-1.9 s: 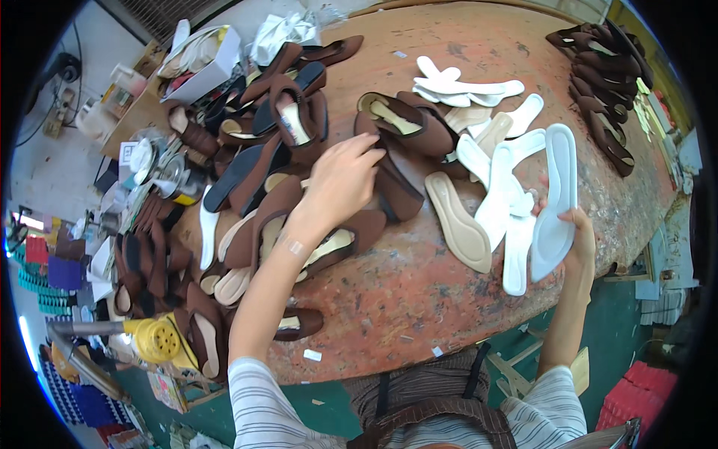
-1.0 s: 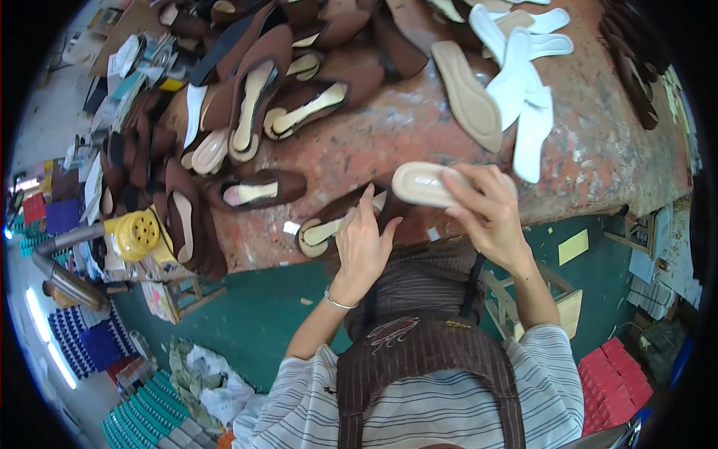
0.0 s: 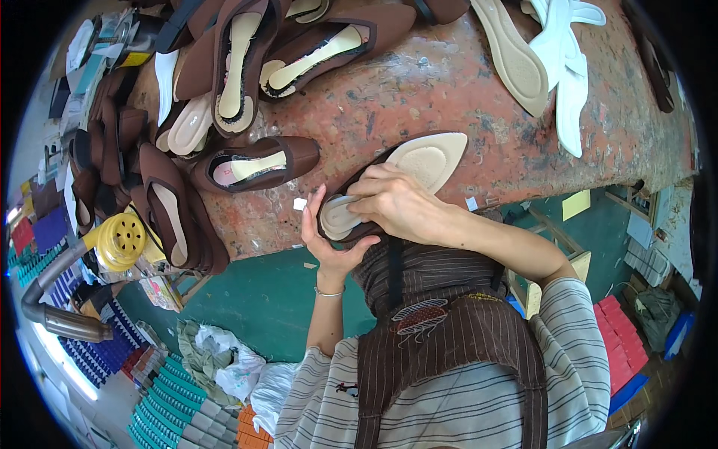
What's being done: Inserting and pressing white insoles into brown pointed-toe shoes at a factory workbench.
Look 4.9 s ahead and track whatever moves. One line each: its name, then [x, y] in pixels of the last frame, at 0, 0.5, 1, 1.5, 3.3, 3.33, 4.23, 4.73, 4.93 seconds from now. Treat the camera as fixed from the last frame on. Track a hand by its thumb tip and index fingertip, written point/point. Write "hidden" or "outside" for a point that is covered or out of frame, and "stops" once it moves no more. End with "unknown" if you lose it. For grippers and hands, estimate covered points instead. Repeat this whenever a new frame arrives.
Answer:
white and beige insole: [395, 182] [405, 176] [384, 153] [389, 179] [159, 209] [157, 212] hidden hidden hidden
brown pointed-toe shoe: [361, 185] [376, 171] [367, 168] [385, 142] [159, 204] [157, 206] stops
white and beige insole: [512, 54] [512, 54] [512, 54] [512, 54] outside outside [498, 173] [411, 181] [410, 182]
brown pointed-toe shoe: hidden hidden hidden hidden outside outside [416, 182] [387, 183] [385, 182]
left hand: [381, 241]/[304, 205] [352, 224]/[340, 193] [393, 222]/[361, 202] [435, 204]/[356, 192] [187, 241]/[180, 248] [186, 243]/[179, 250] [369, 209]/[361, 198] [386, 235]/[299, 197] [389, 236]/[304, 193]
right hand: [370, 220]/[356, 209] [364, 234]/[340, 218] [402, 159]/[392, 136] [400, 176]/[392, 159] outside outside [486, 187]/[477, 146] [385, 213]/[365, 202] [388, 213]/[368, 200]

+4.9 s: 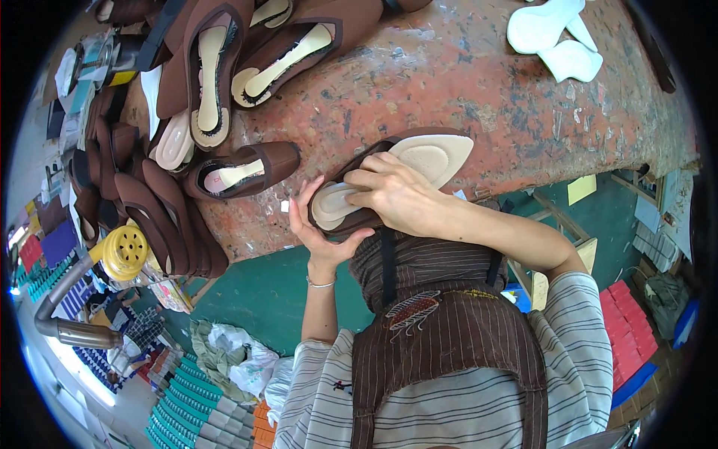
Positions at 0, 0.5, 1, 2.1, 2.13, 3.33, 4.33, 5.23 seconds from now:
brown pointed-toe shoe: [149, 222] [149, 222] [149, 222] [149, 222] [149, 222] hidden [119, 206] hidden
white and beige insole: [395, 177] [406, 175] [387, 155] [404, 186] [397, 191] [88, 227] hidden hidden
brown pointed-toe shoe: [357, 183] [371, 166] [392, 160] [395, 130] [390, 133] [87, 201] [92, 232] hidden
white and beige insole: [543, 22] [543, 22] [543, 22] [543, 22] [543, 22] [551, 20] [461, 82] hidden
stack of brown shoes: [187, 222] [187, 222] [187, 222] [187, 222] [187, 222] [187, 222] [124, 200] [105, 162]
left hand: [376, 233]/[286, 196] [338, 206]/[332, 189] [418, 208]/[370, 177] [445, 194]/[363, 173] [441, 194]/[360, 175] [148, 237]/[145, 260] [149, 243]/[115, 276] [68, 85]/[58, 76]
right hand: [374, 210]/[353, 198] [367, 214]/[346, 197] [413, 96]/[412, 69] [382, 142]/[395, 97] [378, 150]/[389, 104] [545, 22]/[554, 23] [466, 77]/[459, 77] unknown

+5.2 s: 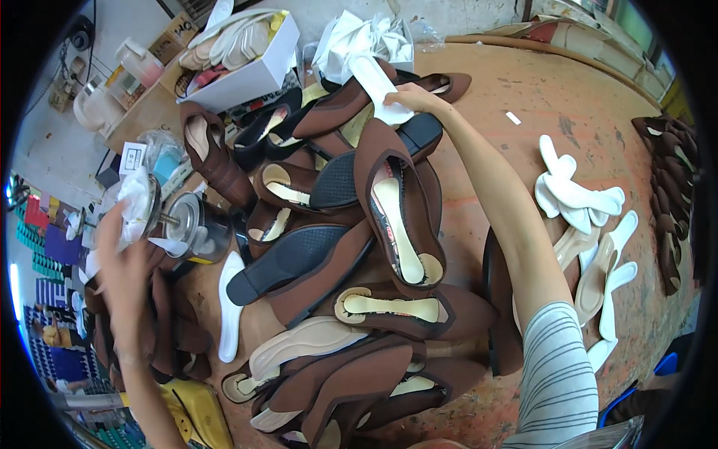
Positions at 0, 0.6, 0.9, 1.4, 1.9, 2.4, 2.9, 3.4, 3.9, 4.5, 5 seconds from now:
white and beige insole: [379, 90] [407, 248] outside [574, 352] [484, 442] outside outside outside outside outside outside
brown pointed-toe shoe: [499, 303] [499, 303] [499, 303] [499, 303] [515, 347] [483, 419] outside outside outside [431, 448] [449, 439]
brown pointed-toe shoe: [397, 202] [357, 319] [400, 344] stops
brown pointed-toe shoe: [438, 88] [438, 88] [438, 88] [385, 136] [268, 258] stops
brown pointed-toe shoe: [339, 104] [424, 199] [439, 271] stops
brown shoe with black sole: [301, 267] [301, 267] [296, 278] [322, 281] hidden hidden hidden hidden hidden hidden hidden
left hand: [134, 235]/[123, 206] [345, 237]/[355, 220] [275, 260]/[261, 255] [372, 165]/[366, 142] [245, 417]/[234, 397] outside outside outside outside outside outside
right hand: [386, 100]/[392, 101] [412, 278]/[397, 275] outside/[387, 443] [568, 360]/[549, 326] [498, 403]/[499, 404] [556, 445]/[535, 438] outside outside outside [457, 443]/[469, 429] outside/[447, 438]

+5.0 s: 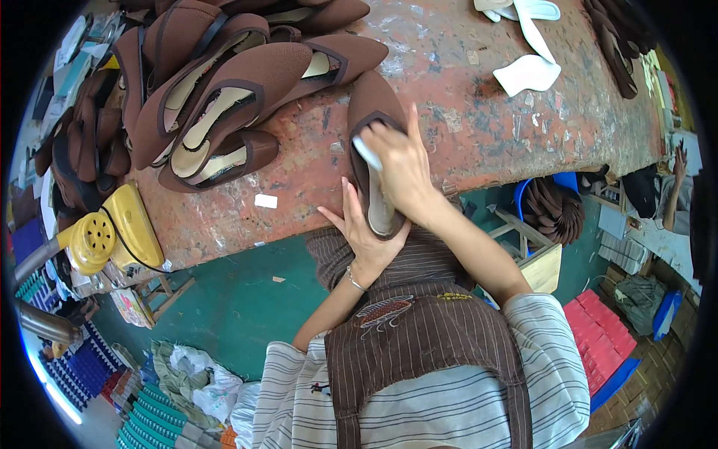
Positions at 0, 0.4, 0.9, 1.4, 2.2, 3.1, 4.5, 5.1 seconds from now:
white and beige insole: [378, 185] [385, 191] [381, 144] [383, 187] [378, 172] hidden hidden hidden
brown pointed-toe shoe: [377, 152] [379, 145] [378, 137] [382, 135] [378, 135] hidden hidden hidden
white and beige insole: [526, 75] [526, 75] [526, 75] [526, 75] [526, 75] [538, 76] [474, 159] [373, 173]
brown pointed-toe shoe: outside outside outside outside outside outside [358, 169] [332, 184]
left hand: [412, 217]/[348, 184] [412, 213]/[347, 179] [401, 203]/[352, 172] [404, 203]/[359, 172] [396, 202]/[367, 174] outside [373, 203]/[362, 205] [357, 229]/[272, 187]
right hand: [383, 167]/[369, 138] [377, 146]/[378, 120] [364, 170]/[368, 131] [370, 132]/[372, 129] [371, 129]/[369, 113] [549, 73]/[547, 61] [454, 177]/[449, 156] [343, 214]/[328, 203]

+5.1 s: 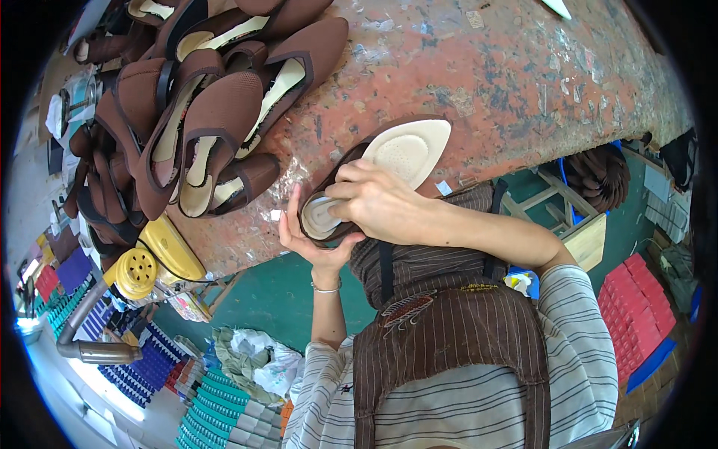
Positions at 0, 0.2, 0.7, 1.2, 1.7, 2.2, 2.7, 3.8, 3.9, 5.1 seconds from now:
white and beige insole: [381, 174] [384, 178] [398, 158] [380, 134] [396, 181] [398, 186] [400, 191] hidden hidden hidden
brown pointed-toe shoe: [342, 189] [348, 183] [360, 158] [387, 144] [390, 127] [382, 112] [381, 126] hidden hidden hidden
white and beige insole: [558, 7] [558, 7] [558, 7] [558, 7] [558, 7] [558, 7] [558, 7] outside outside [359, 179]
brown pointed-toe shoe: [157, 7] [157, 7] [157, 7] [157, 7] [157, 7] [157, 7] [157, 7] [166, 1] [165, 0] [317, 199]
left hand: [371, 235]/[277, 209] [371, 238]/[282, 208] [327, 212]/[323, 195] [411, 205]/[364, 183] [439, 192]/[354, 177] [430, 190]/[359, 174] [432, 189]/[359, 172] [200, 4]/[185, 10] [204, 2]/[187, 9] [340, 243]/[252, 219]
right hand: [356, 220]/[340, 211] [359, 218]/[343, 208] [364, 216]/[342, 206] [377, 101]/[369, 73] [378, 134]/[363, 102] [369, 166]/[366, 121] [367, 120]/[375, 113] outside outside [338, 225]/[319, 214]

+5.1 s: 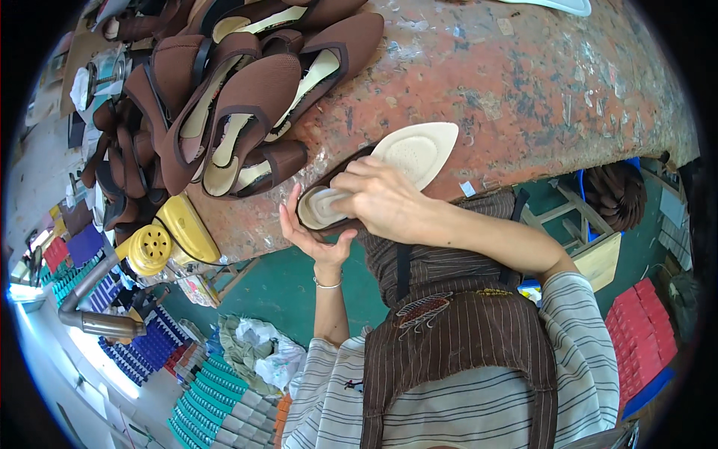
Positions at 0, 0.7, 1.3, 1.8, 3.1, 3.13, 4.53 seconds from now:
white and beige insole: [384, 174] [407, 168] [382, 140] [418, 174] [301, 191] [256, 210] hidden
brown pointed-toe shoe: [342, 189] [352, 169] [397, 160] [403, 133] [294, 195] [254, 206] hidden
white and beige insole: outside outside outside outside outside outside [534, 70]
brown pointed-toe shoe: [157, 11] [157, 11] [157, 11] [157, 11] [157, 11] [157, 11] [268, 80]
left hand: [361, 234]/[275, 203] [331, 208]/[327, 187] [425, 204]/[383, 183] [449, 194]/[370, 171] [295, 245]/[267, 219] [256, 259]/[228, 235] [257, 196]/[242, 187]
right hand: [360, 217]/[341, 204] [356, 223]/[332, 212] [379, 94]/[377, 48] [407, 126]/[398, 99] [473, 14]/[455, 12] outside [548, 72]/[525, 41]

